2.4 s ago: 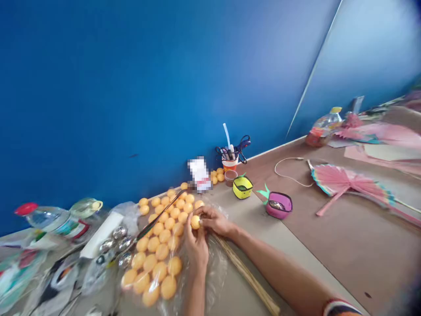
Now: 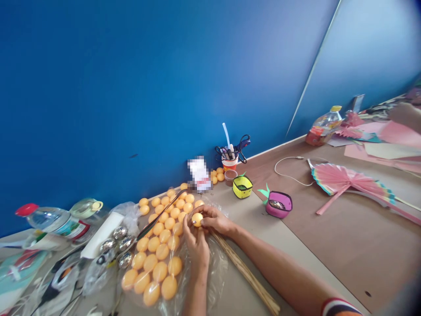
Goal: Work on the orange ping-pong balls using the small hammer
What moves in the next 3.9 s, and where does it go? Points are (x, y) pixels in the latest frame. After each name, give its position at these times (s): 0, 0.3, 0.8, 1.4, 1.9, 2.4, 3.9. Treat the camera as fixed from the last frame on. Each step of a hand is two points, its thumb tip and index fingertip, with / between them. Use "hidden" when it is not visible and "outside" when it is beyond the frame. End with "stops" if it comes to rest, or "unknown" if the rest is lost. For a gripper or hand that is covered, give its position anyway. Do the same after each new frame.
orange ping-pong ball with metal fitting: (197, 219) (197, 220) (196, 220) (196, 220) (197, 219) (197, 218) (191, 228)
left hand: (198, 223)/(187, 213) (195, 222)/(191, 215) (194, 223)/(190, 212) (194, 223)/(191, 212) (196, 221)/(192, 213) (199, 221)/(193, 216) (186, 221)/(188, 222)
right hand: (198, 223)/(194, 216) (198, 223)/(193, 215) (197, 225)/(192, 216) (198, 220)/(192, 215) (199, 220)/(194, 215) (199, 216)/(194, 211) (209, 204)/(207, 202)

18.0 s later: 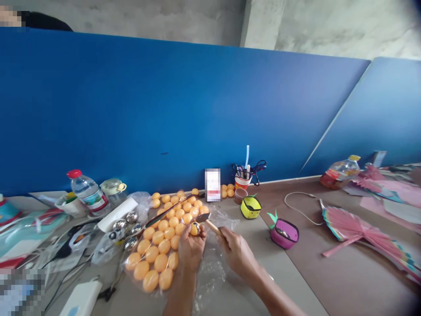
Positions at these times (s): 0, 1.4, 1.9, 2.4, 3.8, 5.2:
orange ping-pong ball with metal fitting: hidden hidden (196, 230) (194, 228) (198, 223) (202, 222)
small hammer with wooden handle: (236, 248) (236, 250) (237, 245) (245, 240) (249, 247) (249, 247)
right hand: (219, 238)/(218, 244) (220, 241)/(219, 248) (222, 235)/(221, 239) (228, 233)/(225, 232) (204, 225)/(200, 218) (207, 219)/(204, 217)

